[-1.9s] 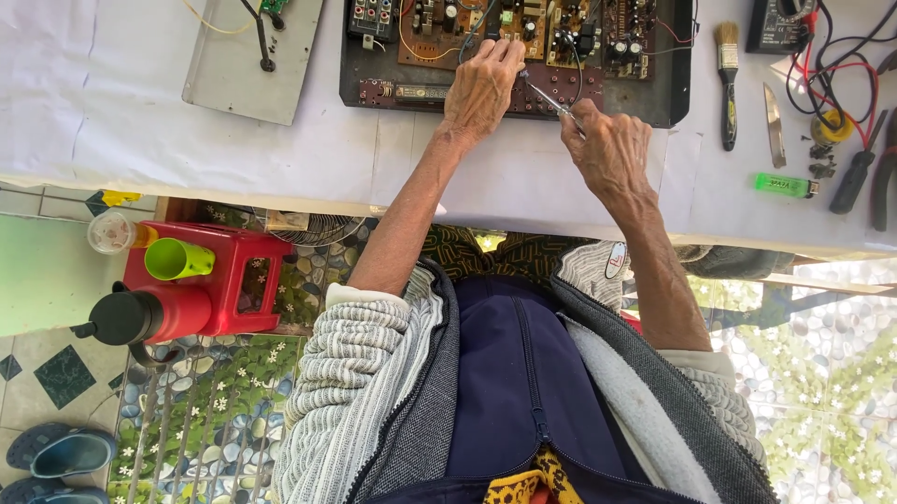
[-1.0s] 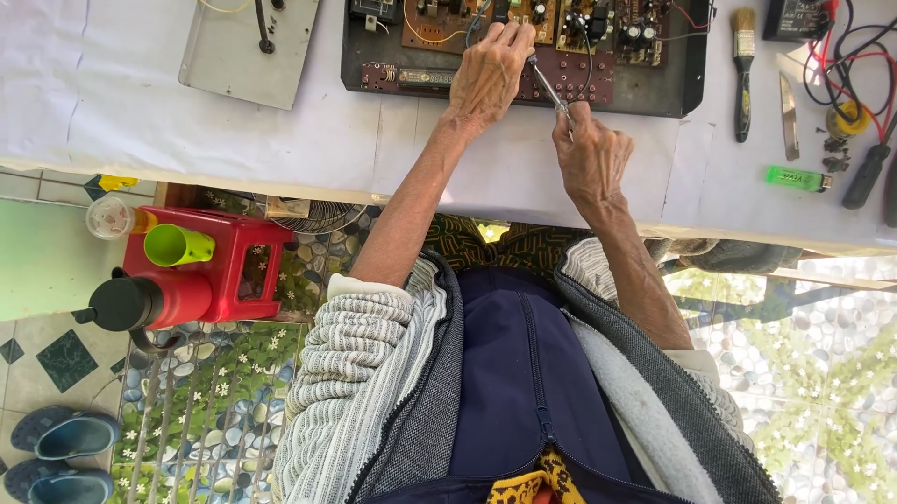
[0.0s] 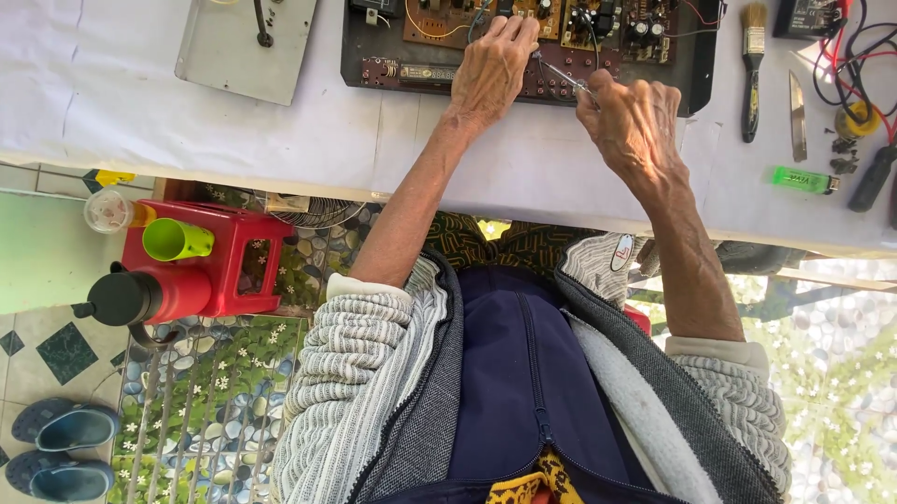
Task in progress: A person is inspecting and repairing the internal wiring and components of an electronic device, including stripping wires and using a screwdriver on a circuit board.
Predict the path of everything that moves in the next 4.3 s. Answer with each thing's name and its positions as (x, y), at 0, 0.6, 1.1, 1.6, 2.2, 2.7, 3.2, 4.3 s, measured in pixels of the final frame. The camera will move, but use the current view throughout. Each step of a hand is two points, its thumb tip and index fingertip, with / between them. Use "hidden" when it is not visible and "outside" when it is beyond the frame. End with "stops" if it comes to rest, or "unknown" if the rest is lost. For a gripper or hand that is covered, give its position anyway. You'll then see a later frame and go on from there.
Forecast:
clear-handled screwdriver: (579, 87) (575, 97) (570, 92) (563, 102) (561, 101) (563, 103) (567, 100) (577, 89)
left hand: (534, 37)/(528, 35) (537, 37)/(530, 33) (537, 37)/(530, 33) (539, 37)/(531, 35) (538, 38)/(543, 3) (526, 36)/(525, 47) (540, 36)/(533, 31) (536, 45)/(529, 41)
right hand: (584, 92)/(600, 95) (579, 100)/(595, 110) (573, 99)/(587, 107) (564, 107)/(573, 114) (564, 108)/(572, 117) (565, 107)/(571, 116) (572, 106)/(582, 116) (582, 96)/(590, 86)

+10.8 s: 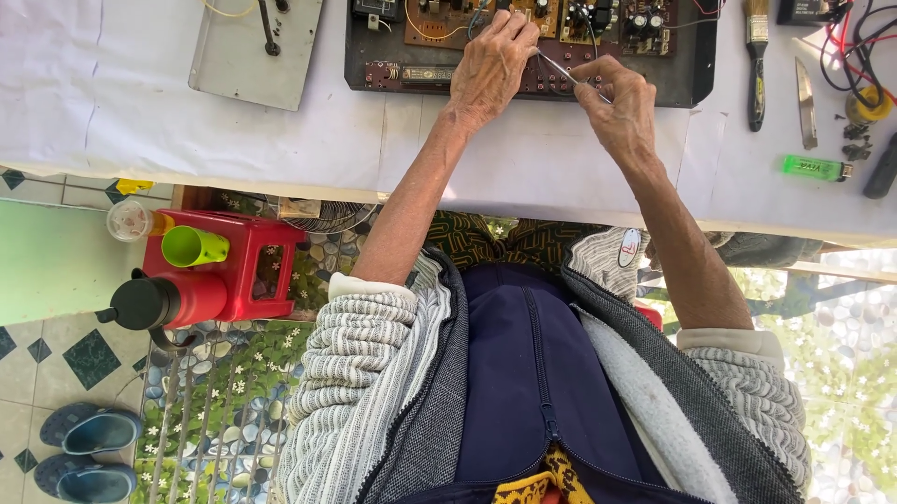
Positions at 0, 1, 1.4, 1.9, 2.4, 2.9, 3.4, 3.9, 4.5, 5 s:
clear-handled screwdriver: (582, 85) (568, 88) (567, 90) (566, 92) (560, 90) (561, 97) (581, 88) (578, 92) (565, 88) (682, 99)
right hand: (579, 87)/(573, 77) (570, 96)/(566, 83) (569, 97)/(564, 85) (569, 99)/(563, 84) (567, 102)/(563, 86) (565, 104)/(562, 89) (582, 96)/(581, 83) (580, 95)/(577, 84) (567, 90)/(566, 79) (678, 115)/(687, 96)

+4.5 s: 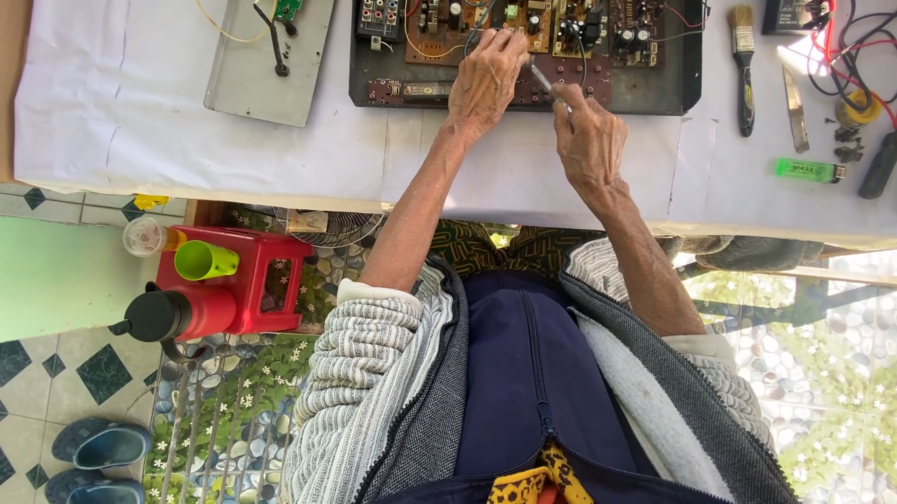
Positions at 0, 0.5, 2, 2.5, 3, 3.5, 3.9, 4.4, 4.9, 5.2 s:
clear-handled screwdriver: (558, 99) (670, 107) (696, 131) stops
thin dark grey wire: (528, 60) (531, 55) (521, 104) (521, 108) (524, 108) (526, 109) (522, 110) (525, 110) stops
left hand: (524, 53)/(521, 49) (527, 51)/(523, 43) (512, 99)/(508, 105) (510, 97)/(508, 106) (515, 99)/(508, 107) (511, 97)/(513, 107) (511, 99)/(513, 104) (514, 104)/(517, 108) (515, 105)/(512, 117) (515, 108)/(514, 122)
right hand: (559, 102)/(558, 91) (667, 122)/(674, 104) (530, 117)/(533, 98) (533, 115)/(533, 119) (537, 114)/(536, 113) (538, 111)/(537, 111) (526, 116)/(532, 112) (527, 115)/(528, 114) (531, 117)/(534, 120) (539, 117)/(540, 124)

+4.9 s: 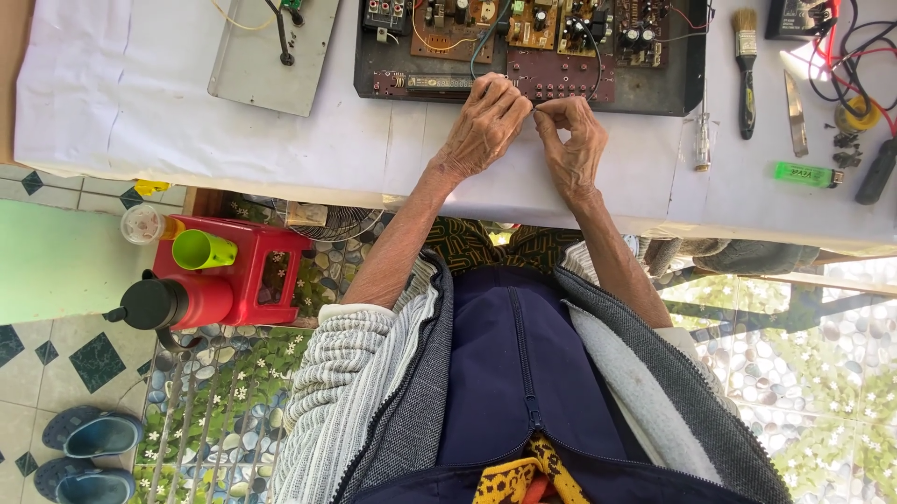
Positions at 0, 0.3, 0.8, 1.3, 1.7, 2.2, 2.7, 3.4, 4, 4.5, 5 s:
black keypad mobile phone: hidden hidden hidden hidden (306, 196) (335, 194) (326, 222) (328, 241) stops
thin dark grey wire: (534, 106) (538, 108) (534, 101) (522, 118) stops
left hand: (522, 98)/(520, 110) (523, 101)/(522, 116) (519, 108)/(528, 100) (372, 219)/(375, 220) (284, 203)/(291, 189) (348, 196)/(307, 174) (347, 240)/(320, 228) (340, 254)/(328, 240) (338, 250)/(326, 239) stops
right hand: (539, 111)/(541, 114) (546, 111)/(547, 118) (537, 116)/(538, 116) (524, 120)/(524, 121) stops

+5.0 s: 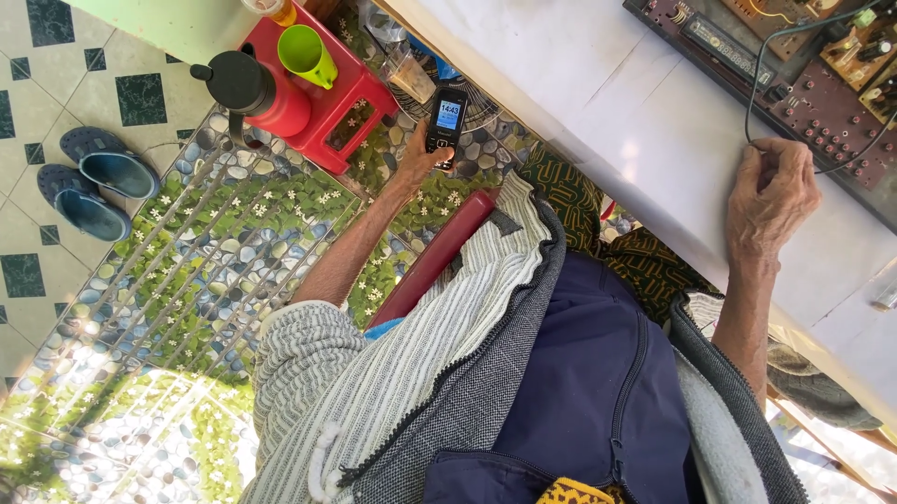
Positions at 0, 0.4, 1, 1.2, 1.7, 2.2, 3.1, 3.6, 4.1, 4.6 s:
black keypad mobile phone: (446, 127) (446, 127) (455, 110) (464, 96) (454, 79) hidden hidden hidden hidden hidden
thin dark grey wire: (755, 147) (756, 148) (759, 148) (759, 148) (759, 150) (759, 149) (799, 148) stops
left hand: (456, 148)/(446, 124) (456, 148)/(445, 122) (465, 132)/(452, 104) (476, 107)/(443, 70) (467, 89)/(451, 49) (471, 75)/(453, 37) (770, 140)/(807, 143) (777, 133)/(785, 138) (778, 138)/(784, 143) (779, 146)/(789, 138)
right hand: (754, 152)/(756, 152) (756, 153)/(756, 155) (759, 153)/(758, 155) (759, 152)/(762, 153) (758, 151)/(761, 155) (758, 152)/(759, 154) (789, 151)/(798, 148) (796, 155)/(814, 145) (791, 153)/(799, 145) (799, 157)/(800, 153)

